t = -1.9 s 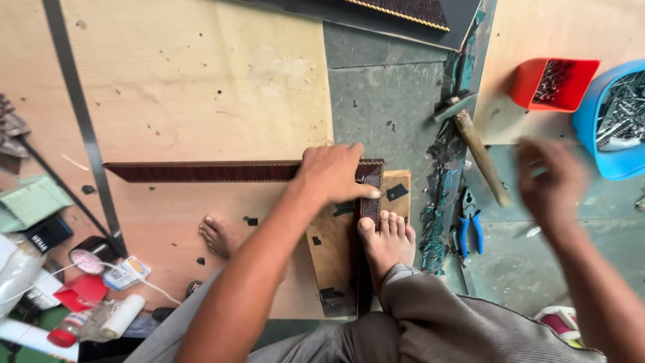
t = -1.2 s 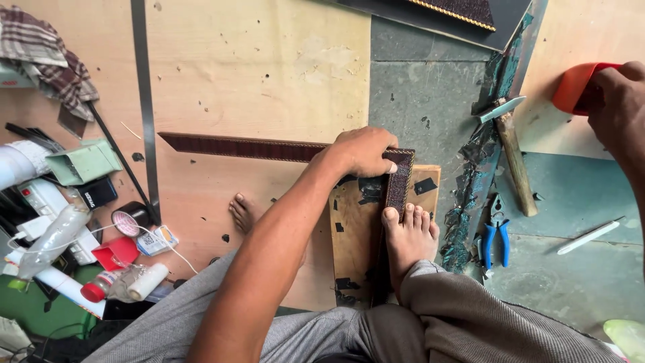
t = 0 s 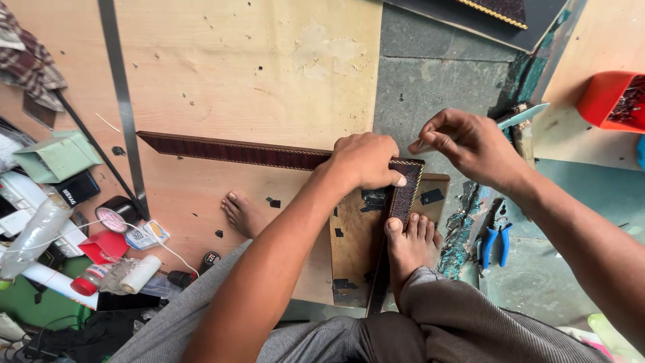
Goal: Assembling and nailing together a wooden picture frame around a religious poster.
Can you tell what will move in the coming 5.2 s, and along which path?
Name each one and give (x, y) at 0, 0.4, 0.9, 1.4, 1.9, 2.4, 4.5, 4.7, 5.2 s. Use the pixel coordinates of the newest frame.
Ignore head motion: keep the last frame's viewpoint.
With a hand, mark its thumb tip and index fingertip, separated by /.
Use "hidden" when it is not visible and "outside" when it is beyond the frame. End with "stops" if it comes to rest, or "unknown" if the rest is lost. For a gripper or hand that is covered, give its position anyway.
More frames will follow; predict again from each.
L-shaped dark wooden frame half: (314, 159) (321, 165) (319, 166) (319, 162) (321, 153) (327, 161) (334, 157) (338, 169) (336, 156)
hammer with wooden handle: (523, 139) (523, 139) (523, 139) (523, 139) (552, 154) (518, 120) (527, 97) (566, 100) (478, 151)
small nail: (418, 144) (417, 158) (415, 158) hidden hidden hidden hidden hidden hidden
left hand: (401, 185)/(393, 165) (408, 188)/(386, 169) (405, 207)/(382, 175) (424, 199)/(377, 174) (432, 193)/(380, 170) (436, 194)/(384, 172) (427, 178)/(395, 176) (427, 177)/(390, 178) (429, 173)/(396, 169)
right hand: (429, 136)/(424, 138) (418, 153)/(417, 152) (416, 157)/(412, 150) (509, 188)/(539, 175) (546, 198)/(537, 189) (570, 136)/(558, 123) (541, 168)/(539, 146) (511, 181)/(508, 159) (499, 171)/(505, 148)

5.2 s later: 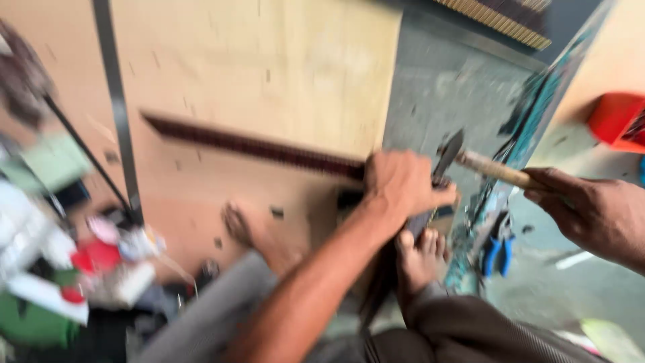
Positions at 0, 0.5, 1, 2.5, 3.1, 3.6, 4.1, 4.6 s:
L-shaped dark wooden frame half: (348, 167) (339, 183) (420, 192) (332, 60) stops
hammer with wooden handle: (492, 168) (518, 178) (541, 207) stops
wooden support block with black tape scraps: (373, 262) (373, 262) (373, 262) (398, 224) (374, 257) (374, 243) (378, 254) (403, 254)
long steel ruler: (117, 101) (117, 101) (117, 101) (117, 101) (117, 101) (117, 101) (117, 101) (50, 74)
left hand: (452, 194)/(416, 186) (436, 216)/(401, 176) (438, 234)/(407, 208) (241, 52)/outside (183, 42)/outside (191, 44)/outside (200, 25)/outside (139, 13)/outside
right hand: (525, 195)/(530, 171) (531, 227)/(549, 206) (505, 208)/(513, 162) (473, 211)/(491, 197) (469, 167)/(477, 152) (468, 157)/(477, 146) (479, 184)/(493, 166) (425, 224)/(438, 213)

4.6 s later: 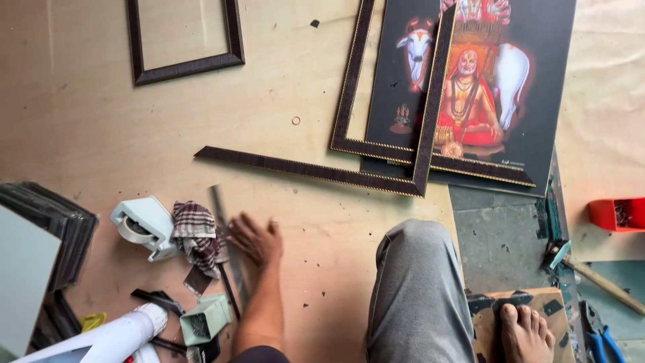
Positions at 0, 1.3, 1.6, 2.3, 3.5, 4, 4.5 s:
L-shaped dark wooden frame half: (416, 186) (631, 219) (602, 262) (423, 317) hidden hidden (510, 303)
L-shaped dark wooden frame half: (341, 136) (341, 136) (341, 136) (341, 136) (326, 145) (260, 148) (244, 148)
long steel ruler: (230, 257) (235, 273) stops
left hand: (277, 216)/(246, 206) (425, 138)/(417, 130) (408, 203)/(403, 192) outside (372, 141)/(333, 162) (296, 158)/(263, 169) (244, 175)/(224, 172)
right hand: (506, 319)/(510, 304) outside (622, 170)/(612, 178) (433, 261)/(425, 257) unknown

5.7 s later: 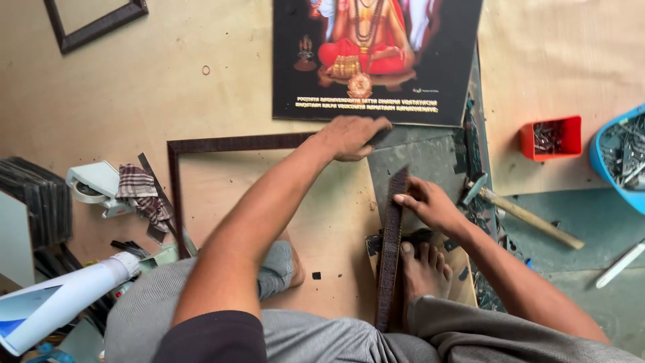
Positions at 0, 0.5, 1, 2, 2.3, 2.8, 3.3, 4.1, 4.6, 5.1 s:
L-shaped dark wooden frame half: (217, 144) (239, 147) (241, 136) (242, 128) (245, 127) (241, 123) (240, 123) (235, 122) (246, 120) (241, 122)
left hand: (373, 145)/(382, 122) (401, 187)/(411, 174) (403, 190)/(407, 185) (394, 202)/(401, 189) (391, 216)/(386, 193) (425, 198)/(391, 186) (424, 198)/(392, 188) stops
right hand: (396, 197)/(398, 190) (406, 209)/(409, 194) (405, 214)/(409, 199) (424, 181)/(418, 184) (424, 181)/(418, 185) (427, 179)/(419, 184) (425, 179)/(421, 191) (400, 238)/(407, 228) (614, 163)/(623, 166) (489, 144)/(484, 138)

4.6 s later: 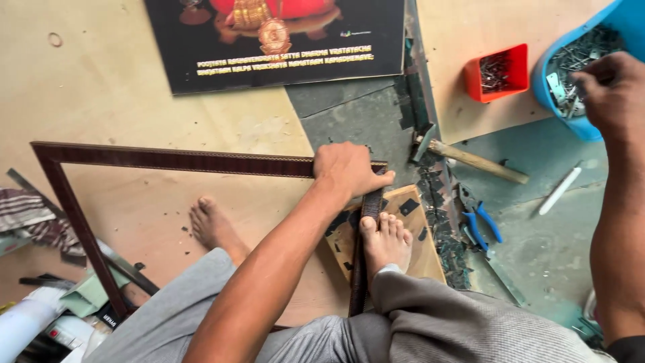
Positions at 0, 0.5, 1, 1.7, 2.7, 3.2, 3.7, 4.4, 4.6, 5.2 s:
L-shaped dark wooden frame half: (360, 262) (357, 264) (352, 252) (351, 252) (348, 250) (343, 255) (345, 255) (350, 253) stops
L-shaped dark wooden frame half: (131, 157) (127, 161) (130, 147) (130, 145) (134, 148) (130, 157) (135, 156) (148, 146) (150, 146) (144, 145)
hammer with wooden handle: (469, 159) (469, 159) (469, 159) (469, 159) (449, 143) (443, 129) (437, 113) (432, 128) stops
right hand: (579, 82)/(588, 85) (455, 103)/(448, 94) (376, 148)/(377, 154) (376, 153)/(367, 136) (462, 167)/(466, 158) unknown

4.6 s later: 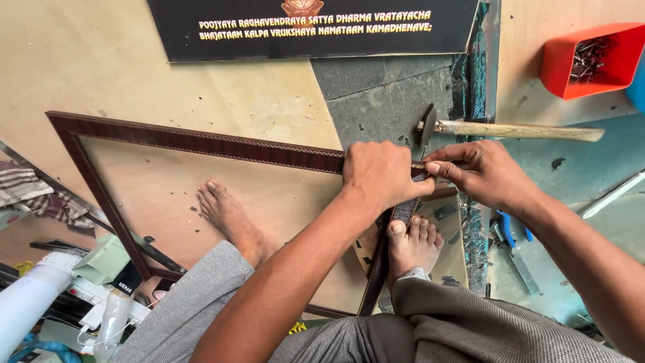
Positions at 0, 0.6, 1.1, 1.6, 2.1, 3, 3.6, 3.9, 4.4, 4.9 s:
L-shaped dark wooden frame half: (143, 134) (135, 133) (140, 135) (140, 137) (133, 139) (134, 132) (135, 131) (132, 128) (128, 128) (137, 131)
hammer with wooden handle: (502, 130) (502, 130) (502, 130) (483, 130) (487, 133) (485, 140) (496, 127) (498, 109) (483, 130) (483, 130)
left hand: (431, 185)/(392, 174) (432, 187)/(395, 174) (443, 191)/(395, 176) (432, 179)/(392, 178) (429, 181)/(390, 185) (428, 178)/(392, 178) (429, 177)/(389, 183) (428, 178)/(386, 181) (427, 179)/(386, 179) (424, 188)/(385, 177)
right hand: (432, 169)/(428, 163) (433, 170)/(424, 159) (419, 182)/(423, 169) (488, 142)/(510, 104) (516, 154)/(510, 125) (512, 174)/(500, 147) (511, 153)/(509, 128) (508, 144)/(505, 118) (444, 164)/(440, 146) (416, 175)/(417, 165)

